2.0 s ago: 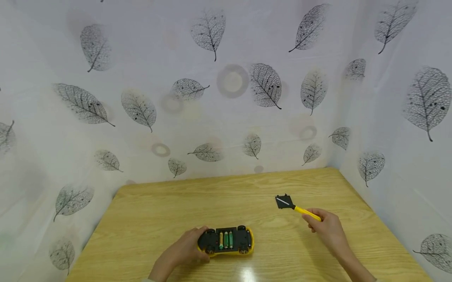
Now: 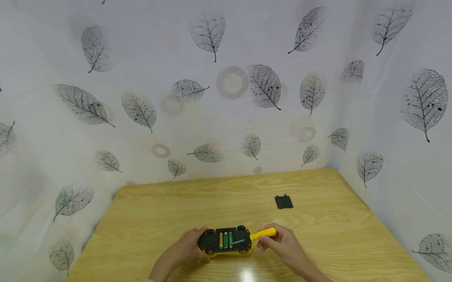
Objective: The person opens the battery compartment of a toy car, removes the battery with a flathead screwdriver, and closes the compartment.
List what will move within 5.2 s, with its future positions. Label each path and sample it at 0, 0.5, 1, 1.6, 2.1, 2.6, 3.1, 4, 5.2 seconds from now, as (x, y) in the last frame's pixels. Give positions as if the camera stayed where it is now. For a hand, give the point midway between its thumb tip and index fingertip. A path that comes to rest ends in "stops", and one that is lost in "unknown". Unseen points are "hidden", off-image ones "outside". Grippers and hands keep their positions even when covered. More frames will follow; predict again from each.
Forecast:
yellow-handled screwdriver: (256, 236) (253, 237) (248, 235) (249, 238) (254, 246) (255, 251) (255, 252) (253, 219) (242, 220)
right hand: (259, 235) (255, 236) (247, 235) (248, 238) (256, 248) (258, 256) (258, 257) (255, 221) (242, 220)

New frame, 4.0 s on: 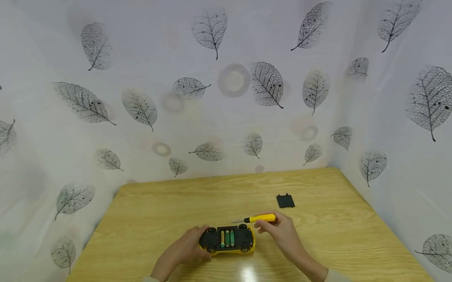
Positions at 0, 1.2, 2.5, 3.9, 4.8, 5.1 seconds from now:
yellow-handled screwdriver: (254, 219) (243, 219) (243, 212) (244, 214) (245, 221) (245, 226)
right hand: (257, 220) (243, 220) (242, 212) (246, 211) (246, 218) (245, 225)

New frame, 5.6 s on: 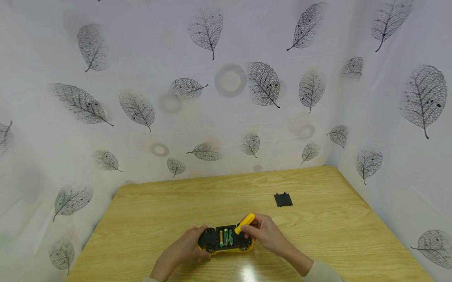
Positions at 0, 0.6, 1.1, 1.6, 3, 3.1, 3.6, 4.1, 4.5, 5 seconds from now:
yellow-handled screwdriver: (241, 227) (235, 234) (235, 247) (238, 245) (242, 253) (242, 254) (240, 257) (240, 259) (247, 246) (264, 226)
right hand: (240, 227) (233, 237) (235, 253) (237, 249) (247, 261) (247, 263) (246, 270) (244, 273) (248, 259) (264, 236)

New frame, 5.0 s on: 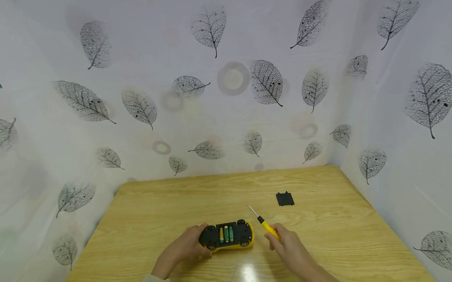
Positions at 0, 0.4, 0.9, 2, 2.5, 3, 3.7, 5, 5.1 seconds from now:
yellow-handled screwdriver: (266, 225) (277, 218) (281, 211) (275, 206) (275, 208) stops
right hand: (265, 235) (278, 227) (284, 219) (276, 214) (276, 215) (275, 214) (276, 212) (232, 233) (231, 234)

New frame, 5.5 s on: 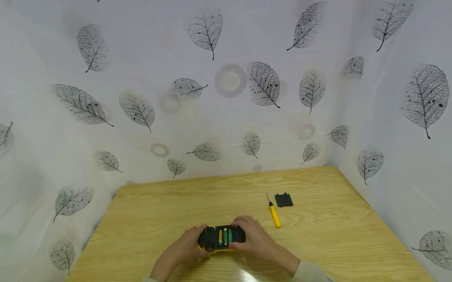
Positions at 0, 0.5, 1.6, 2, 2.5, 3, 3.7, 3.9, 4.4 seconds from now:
right hand: (229, 236) (229, 236) (230, 236) (228, 239) (229, 239) (229, 238) (228, 246) (227, 245) (229, 238)

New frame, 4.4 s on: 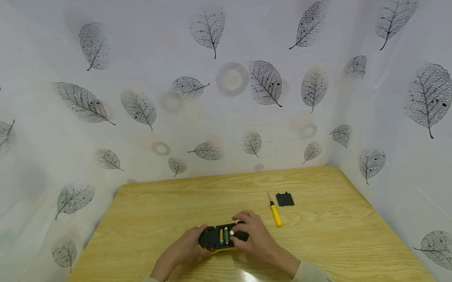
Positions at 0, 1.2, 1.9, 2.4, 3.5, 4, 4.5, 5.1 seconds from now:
green AA battery: (232, 234) (270, 211) (299, 209) (302, 213) (307, 217) stops
right hand: (231, 237) (269, 212) (298, 209) (302, 213) (306, 218) (304, 220) (305, 219) (307, 213)

